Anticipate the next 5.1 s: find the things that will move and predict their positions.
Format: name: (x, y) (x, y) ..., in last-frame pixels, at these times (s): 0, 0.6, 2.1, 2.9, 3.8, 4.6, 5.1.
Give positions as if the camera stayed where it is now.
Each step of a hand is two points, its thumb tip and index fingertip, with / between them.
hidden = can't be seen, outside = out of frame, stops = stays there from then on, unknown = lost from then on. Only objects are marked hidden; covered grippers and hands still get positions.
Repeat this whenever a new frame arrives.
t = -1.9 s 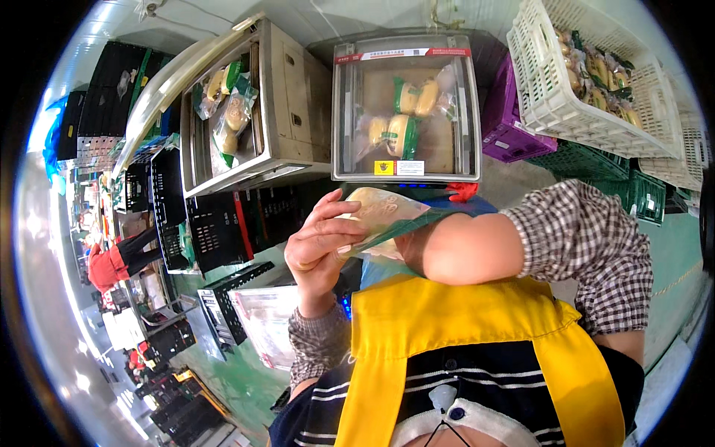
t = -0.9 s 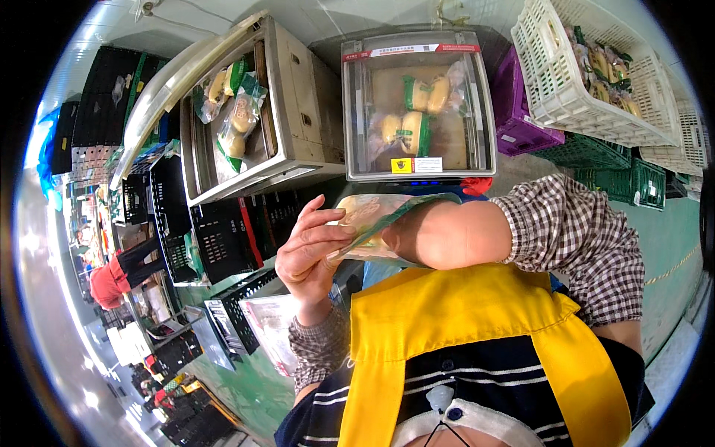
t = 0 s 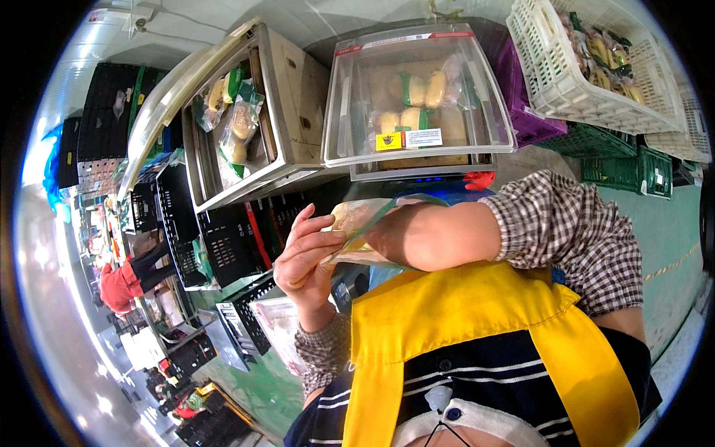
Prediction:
clear and green bag of lotus root: (369, 228) (361, 218) (337, 203) (342, 204) (518, 191) (620, 300) (609, 277)
pair of sealed lotus root bags: (411, 106) (411, 106) (414, 113) (431, 81) hidden hidden outside
left hand: (348, 252)/(339, 245) (333, 242)/(330, 241) (309, 227)/(306, 224) (308, 219)/(306, 217) (497, 145)/(493, 143) (645, 279)/(636, 267) (626, 253)/(620, 245)
right hand: (392, 247)/(389, 236) (483, 205)/(469, 197) (417, 161)/(417, 140) (422, 91)/(429, 91) unknown

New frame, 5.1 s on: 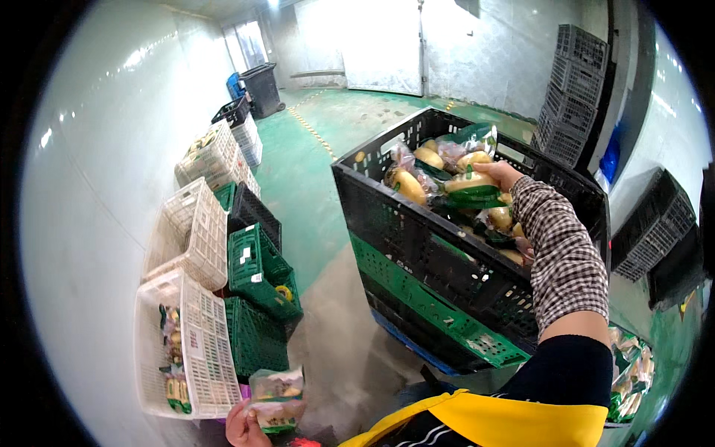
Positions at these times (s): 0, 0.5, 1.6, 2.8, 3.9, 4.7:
clear and green bag of lotus root: (277, 400) (277, 430) outside outside outside outside
left hand: (244, 415)/(247, 414) (253, 441)/(246, 436) outside outside outside unknown
right hand: (472, 166)/(474, 170) (441, 128)/(435, 126) outside outside outside outside

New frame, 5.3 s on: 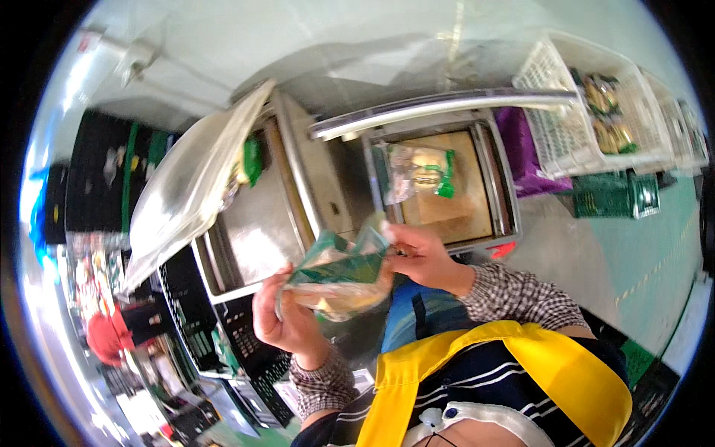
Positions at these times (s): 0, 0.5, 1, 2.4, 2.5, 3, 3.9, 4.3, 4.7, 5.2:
clear vacuum sealer lid with yellow sticker: (441, 112) (441, 112) (441, 112) (441, 112) (441, 112) (441, 112) (441, 112) (441, 112) (453, 144) (430, 178)
clear and green bag of lotus root: (338, 279) (434, 220) (454, 217) (465, 215) (465, 215) (469, 215) (467, 213) stops
left hand: (281, 286)/(282, 277) (416, 198)/(413, 205) (460, 180)/(459, 186) (476, 176)/(470, 180) (475, 176)/(469, 180) (475, 177)/(469, 179) (491, 187)/(490, 169) (473, 179)/(477, 157) (368, 173)/(355, 154) (422, 258)/(405, 242)
right hand: (381, 262)/(371, 239) (469, 244)/(464, 243) (482, 240)/(483, 238) (485, 239)/(479, 242) (486, 239)/(479, 242) (495, 251)/(504, 231) (496, 252)/(497, 235) (498, 244)/(500, 227) (497, 260)/(510, 251) (394, 238)/(396, 232)

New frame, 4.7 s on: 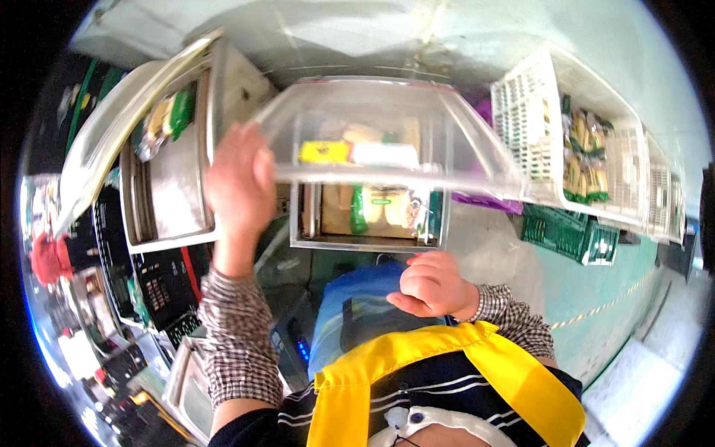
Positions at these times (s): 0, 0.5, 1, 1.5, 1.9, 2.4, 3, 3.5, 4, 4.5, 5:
clear vacuum sealer lid with yellow sticker: (385, 134) (356, 165) (351, 153) (350, 157) (348, 175) (360, 173) (343, 169) (347, 122) stops
clear and green bag of lotus root: hidden (257, 389) (257, 389) (257, 389) (257, 389) (257, 389) (257, 389) (257, 389) (257, 389) (257, 390) outside
left hand: (264, 153)/(255, 127) (334, 246)/(319, 224) (343, 244)/(332, 225) (346, 245)/(332, 223) (339, 250)/(331, 236) (369, 244)/(369, 243) (371, 222)/(366, 221) (300, 394)/(300, 397) (307, 400)/(303, 409) (278, 386)/(279, 380) (286, 442)/(287, 438)
right hand: (391, 288)/(408, 283) (304, 220)/(308, 214) (293, 207)/(295, 195) (299, 207)/(292, 191) (291, 210)/(291, 195) (289, 204)/(298, 197) (290, 232)/(298, 223) (304, 204)/(305, 196) (297, 207)/(300, 199) (304, 203)/(307, 195) (296, 214)/(301, 205)

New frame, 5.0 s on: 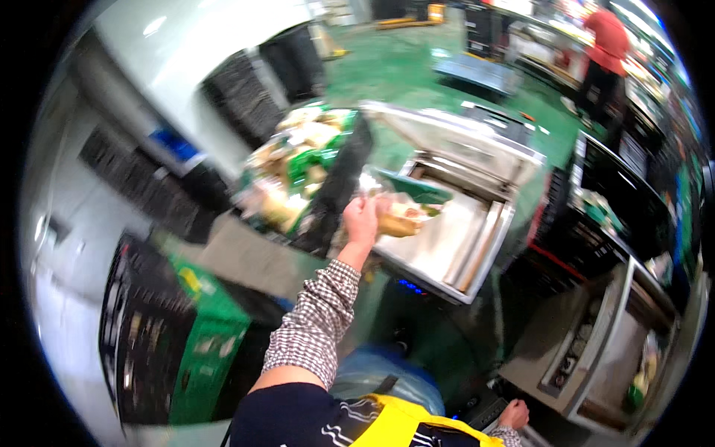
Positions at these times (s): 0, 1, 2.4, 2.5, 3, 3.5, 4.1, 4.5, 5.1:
clear and green bag of lotus root: (402, 205) (119, 312) hidden hidden hidden hidden hidden hidden hidden
clear and green bag of lotus root: (600, 212) (600, 212) (600, 212) (600, 212) (611, 226) (682, 185) (509, 238) (467, 217) (442, 218)
left hand: (373, 196)/(376, 202) (107, 302)/(109, 308) (266, 202)/(266, 203) (323, 200)/(320, 197) (399, 262)/(397, 255) (542, 222)/(552, 203) (477, 240)/(473, 239) (446, 224)/(436, 229) (415, 219)/(415, 224)
right hand: (517, 400)/(517, 404) (415, 304)/(417, 307) (626, 295)/(636, 289) (631, 304)/(640, 299) (623, 227)/(622, 232) (691, 187)/(688, 184) (542, 242)/(528, 234) (493, 211)/(494, 208) (449, 188)/(449, 190)

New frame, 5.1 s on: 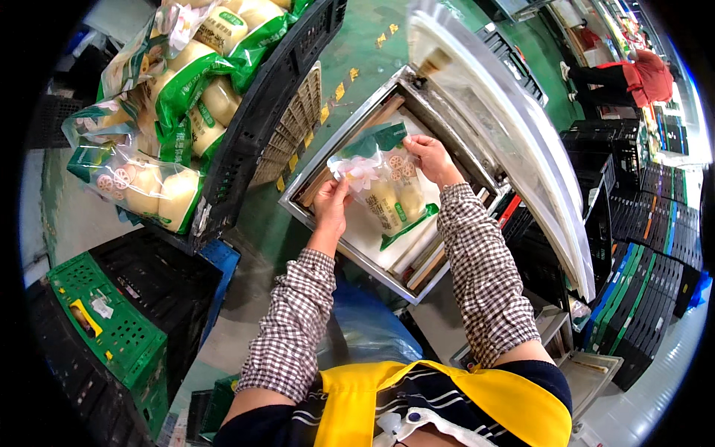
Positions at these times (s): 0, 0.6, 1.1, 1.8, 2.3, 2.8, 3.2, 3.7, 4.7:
clear domed vacuum sealer lid with red stripe: (508, 134) (508, 134) (508, 134) (508, 134) (479, 141) (406, 172) (391, 165) (400, 164) (391, 170)
left hand: (344, 176)/(344, 183) (338, 185)/(343, 184) (337, 182)/(342, 180) (340, 181)/(346, 180) (311, 172)/(314, 166) (441, 302)/(456, 293) (423, 296)/(423, 281) (420, 288)/(418, 279) (411, 289)/(410, 286)
right hand: (406, 139)/(404, 141) (391, 125)/(390, 129) (376, 125)/(380, 109) (377, 143)/(372, 131) (549, 214)/(556, 174) (339, 272)/(343, 244) (340, 267)/(340, 248) (367, 302)/(365, 296) (564, 317)/(572, 323)

